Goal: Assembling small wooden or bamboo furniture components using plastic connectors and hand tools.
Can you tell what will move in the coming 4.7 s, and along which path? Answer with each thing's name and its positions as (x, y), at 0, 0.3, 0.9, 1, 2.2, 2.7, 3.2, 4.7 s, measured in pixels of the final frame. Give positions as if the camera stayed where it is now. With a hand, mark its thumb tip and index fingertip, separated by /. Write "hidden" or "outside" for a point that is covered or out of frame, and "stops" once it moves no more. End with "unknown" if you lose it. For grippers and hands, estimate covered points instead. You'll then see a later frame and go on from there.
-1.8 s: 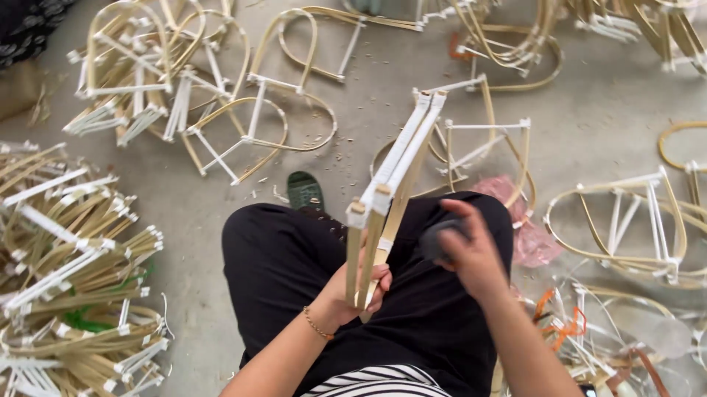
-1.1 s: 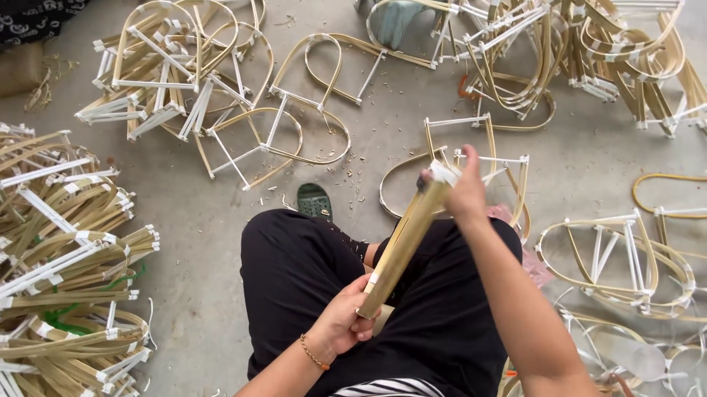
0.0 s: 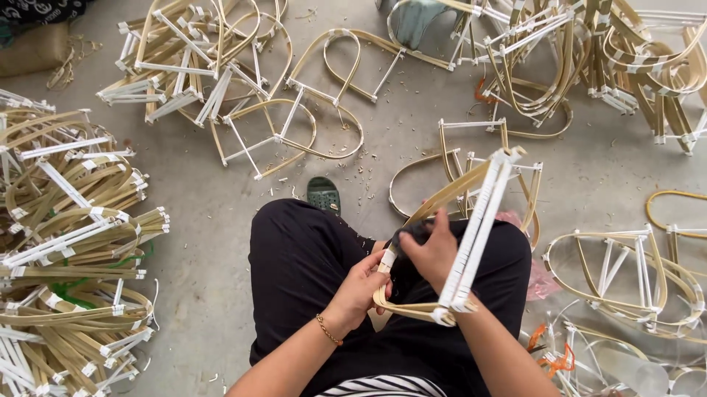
U-shaped bamboo frame with white crossbar: (442, 243) (445, 243) (404, 285) (407, 290) (493, 265) (442, 218) (427, 238) (399, 221)
dark sanding pad: (411, 238) (407, 245) (419, 238) (407, 255) (443, 260) hidden hidden (530, 270)
left hand: (387, 273)/(397, 251) (390, 276)/(398, 255) (397, 274)/(407, 259) (397, 274)/(408, 259) (382, 253)/(391, 238) (396, 277)/(410, 250) (384, 292)/(403, 269) (368, 270)/(361, 257)
right hand: (400, 237)/(424, 206) (399, 241)/(427, 204) (410, 241)/(417, 232) (404, 249)/(412, 228) (446, 233)/(436, 224) (406, 248)/(428, 209) (430, 226)/(458, 189) (460, 267)/(462, 235)

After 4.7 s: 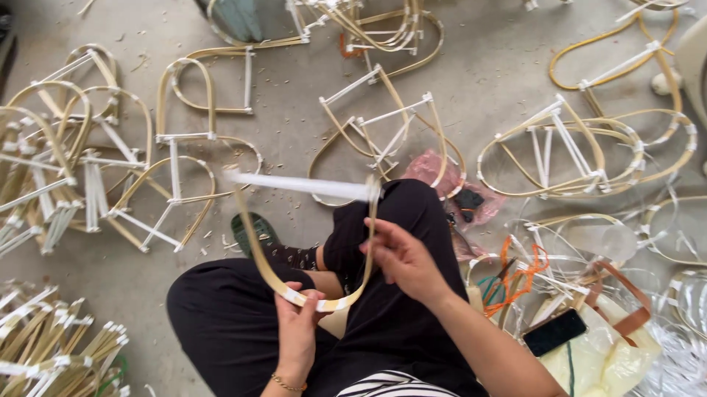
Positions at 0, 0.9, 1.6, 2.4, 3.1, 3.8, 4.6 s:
U-shaped bamboo frame with white crossbar: (309, 237) (338, 296) (304, 304) (243, 323) (318, 329) (368, 374) (364, 371)
red-handled pruning shears: hidden hidden hidden (449, 227) (443, 270) (417, 300) (420, 301)
left hand: (310, 294)/(300, 284) (268, 278)/(267, 257) (235, 268)/(236, 247) (279, 292)/(292, 283) (345, 292)/(354, 273) (355, 309)/(365, 294) (354, 301)/(367, 295)
right hand: (377, 255)/(371, 220) (390, 270)/(380, 271) unknown

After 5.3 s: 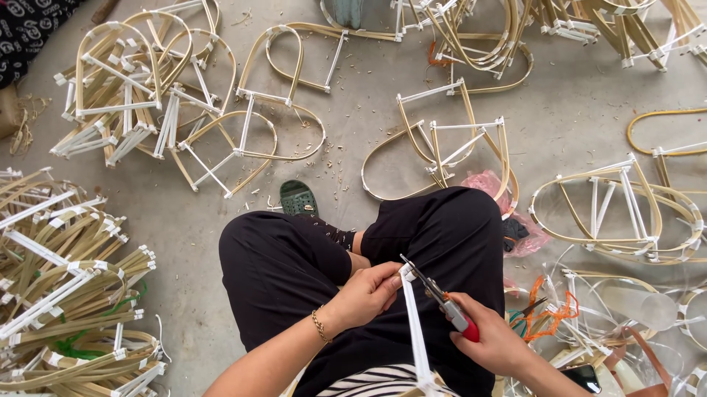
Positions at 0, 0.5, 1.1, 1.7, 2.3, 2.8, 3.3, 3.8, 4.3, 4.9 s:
U-shaped bamboo frame with white crossbar: (398, 347) (353, 295) (373, 336) (372, 332) (389, 339) (398, 341) (253, 139) (276, 143) stops
red-handled pruning shears: (446, 303) (460, 259) (421, 234) (454, 287) (449, 309) (448, 307) (522, 242) (504, 260) (504, 258) (505, 252)
U-shaped bamboo frame with white crossbar: (470, 165) (470, 165) (470, 165) (470, 165) (470, 165) (470, 165) (470, 165) (470, 165) (470, 160) (430, 140)
left hand: (401, 279)/(408, 283) (332, 222)/(340, 206) (377, 276)/(384, 265) (379, 271)/(383, 282) (396, 275)/(406, 274) (401, 277)/(410, 273) (189, 178)/(197, 180) (270, 215)/(258, 205) (265, 220)/(253, 211) (334, 191)/(356, 185)
right hand: (453, 342)/(441, 293) (442, 314)/(436, 267) (404, 283)/(401, 246) (445, 341)/(436, 297) (456, 359)/(441, 286) (460, 347)/(443, 291) (506, 276)/(505, 251) (489, 269)/(488, 261) (466, 207)/(473, 196) (438, 229)/(438, 217)

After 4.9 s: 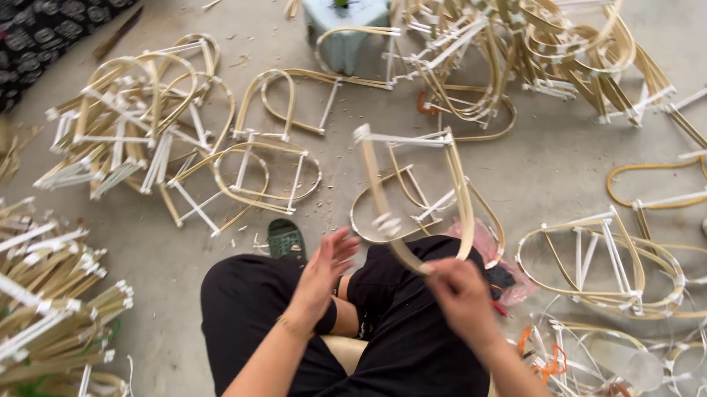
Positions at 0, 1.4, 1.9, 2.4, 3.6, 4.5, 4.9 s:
U-shaped bamboo frame with white crossbar: (418, 198) (92, 383) hidden hidden hidden hidden hidden
U-shaped bamboo frame with white crossbar: (464, 229) (464, 229) (464, 229) (464, 233) (392, 260) (473, 310) (403, 303)
left hand: (324, 239)/(347, 232) (201, 334)/(151, 321) outside (259, 348)/(222, 323) (364, 291)/(361, 268) (359, 383)/(341, 358) (335, 366)/(336, 362)

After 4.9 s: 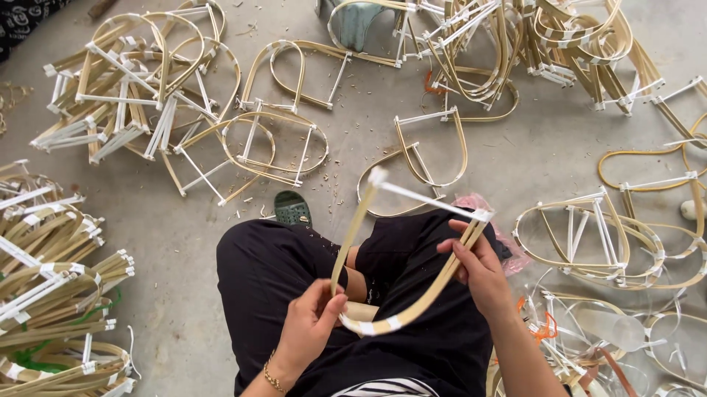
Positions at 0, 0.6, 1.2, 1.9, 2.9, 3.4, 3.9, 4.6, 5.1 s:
dark sanding pad: (503, 253) (503, 253) (503, 253) (503, 253) (503, 253) (503, 253) (503, 253) (475, 251) (460, 235)
U-shaped bamboo frame with white crossbar: (400, 254) (388, 280) (304, 198) (242, 113) stops
U-shaped bamboo frame with black-marked white crossbar: (432, 147) (432, 147) (432, 147) (424, 151) (368, 238) (363, 248) (393, 211) (392, 229) (402, 222)
left hand: (344, 297)/(343, 296) (324, 241)/(320, 216) (244, 196)/(251, 194) (260, 231)/(238, 211) (289, 244)/(301, 233) (314, 247)/(325, 236) (368, 255)/(370, 235) (360, 275)/(364, 251) (368, 288)/(376, 256)
right hand: (456, 246)/(452, 226) (431, 288)/(430, 262) (455, 239)/(456, 210) (425, 200)/(424, 196) (423, 322)/(411, 270) (412, 335)/(406, 303) (455, 273)/(460, 254) (469, 256)/(485, 256) (382, 250)/(397, 206)

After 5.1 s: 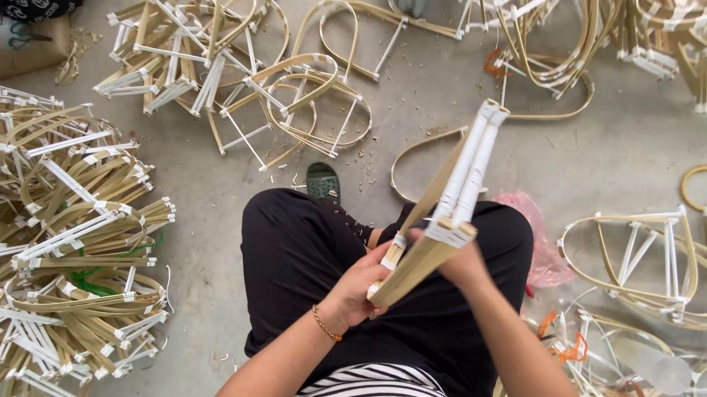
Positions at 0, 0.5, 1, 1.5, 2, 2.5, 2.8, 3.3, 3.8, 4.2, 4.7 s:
dark sanding pad: (505, 231) (482, 203) (445, 154) (397, 236) (396, 238) (406, 228) (405, 229) (384, 269) (427, 237) (444, 213) (424, 242)
U-shaped bamboo frame with black-marked white crossbar: (440, 210) (411, 213) (433, 207) (455, 218) (435, 210) (385, 274) (412, 274) (387, 216) (474, 229) (427, 211) (411, 206)
left hand: (393, 272)/(407, 241) (384, 269)/(393, 260) (385, 283)/(402, 260) (386, 265)/(396, 235) (385, 264)/(401, 235) (383, 266)/(395, 259) (383, 267)/(393, 257) (366, 215)/(364, 209) (391, 261)/(406, 242) (388, 271)/(401, 262) (380, 261)/(392, 248)
right hand: (414, 235)/(438, 192) (406, 212)/(430, 175) (444, 144)/(457, 136) (388, 238)/(410, 194) (386, 237)/(391, 218) (407, 225)/(419, 206) (391, 233)/(418, 206) (391, 254)/(401, 219) (413, 230)/(413, 221) (424, 212)/(442, 187) (415, 240)/(426, 217)

